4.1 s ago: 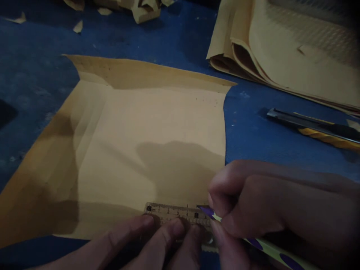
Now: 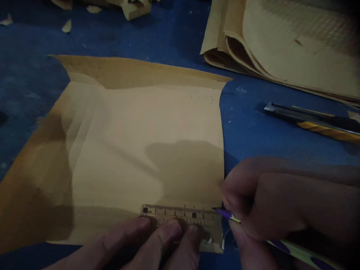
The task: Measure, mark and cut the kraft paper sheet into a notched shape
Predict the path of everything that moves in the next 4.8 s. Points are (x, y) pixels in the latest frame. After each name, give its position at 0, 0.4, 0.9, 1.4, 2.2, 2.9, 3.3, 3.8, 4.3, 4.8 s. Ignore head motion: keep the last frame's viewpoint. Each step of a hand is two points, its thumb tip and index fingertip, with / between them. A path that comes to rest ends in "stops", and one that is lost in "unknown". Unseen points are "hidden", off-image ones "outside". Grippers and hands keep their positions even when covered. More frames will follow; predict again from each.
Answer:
kraft paper sheet: (132, 154) (132, 154) (132, 154) (132, 154) (132, 154) (141, 165) outside stops
yellow-green pencil with purple dots: hidden hidden hidden hidden (333, 190) outside outside outside outside outside

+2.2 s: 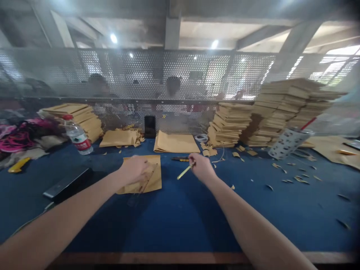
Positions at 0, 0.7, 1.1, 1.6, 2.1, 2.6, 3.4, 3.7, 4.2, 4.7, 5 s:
kraft paper sheet: (143, 176) (143, 193) (137, 196) (137, 196) (137, 196) (137, 196) (137, 196) (137, 197) (136, 200) stops
clear plastic ruler: hidden (146, 199) (146, 199) (146, 199) (143, 201) (143, 201) (138, 204) (144, 195) (152, 192) stops
yellow-green pencil with purple dots: (185, 172) (205, 153) (199, 154) (195, 155) (202, 153) (181, 135) hidden hidden (178, 164) hidden hidden
right hand: (186, 161)/(187, 156) (205, 154)/(207, 152) (201, 155)/(203, 153) (201, 157)/(203, 154) (203, 158)/(205, 155) (183, 140)/(185, 136) (195, 141)/(197, 139) (188, 155)/(190, 150) (182, 167)/(183, 163) (165, 169)/(167, 167) (163, 168)/(165, 167)

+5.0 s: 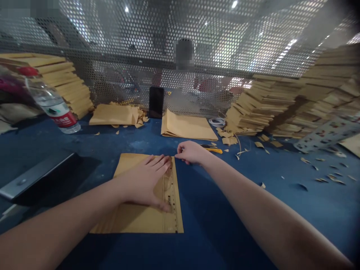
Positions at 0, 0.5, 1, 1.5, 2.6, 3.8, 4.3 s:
right hand: (174, 158)/(176, 156) (174, 156)/(176, 155) (174, 160)/(175, 160) (174, 161)/(177, 161) (174, 160)/(178, 163) (173, 159)/(177, 160) (172, 159)/(175, 159)

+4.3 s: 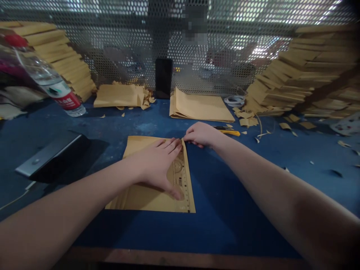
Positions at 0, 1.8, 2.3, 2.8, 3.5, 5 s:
kraft paper sheet: (153, 187) (146, 191) stops
clear plastic ruler: hidden (179, 190) (212, 183) (198, 174) (193, 174) (178, 177)
right hand: (182, 141)/(184, 141) (188, 263)/(183, 240) (237, 241)/(232, 251) (211, 211)/(203, 204) (199, 212)/(192, 198) (197, 207)/(183, 206)

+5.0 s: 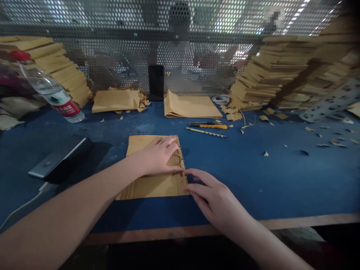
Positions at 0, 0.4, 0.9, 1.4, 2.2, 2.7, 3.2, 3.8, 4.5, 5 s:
yellow and black utility knife: (209, 125) (209, 125) (209, 125) (209, 125) (212, 117) (214, 122) (189, 134) (187, 135) (183, 123) (184, 116)
left hand: (183, 171)/(179, 150) (182, 178)/(178, 146) (181, 178)/(178, 143) (184, 181)/(178, 143) (181, 180)/(178, 144) (182, 180)/(178, 145) (182, 179)/(178, 141) stops
right hand: (196, 188)/(184, 189) (195, 189)/(180, 188) (197, 187)/(185, 183) (212, 137)/(213, 131) (218, 122)/(221, 115) (194, 134)/(195, 132) (181, 148)/(181, 144) (180, 151)/(180, 146) (179, 138)/(181, 134) (178, 131)/(179, 127)

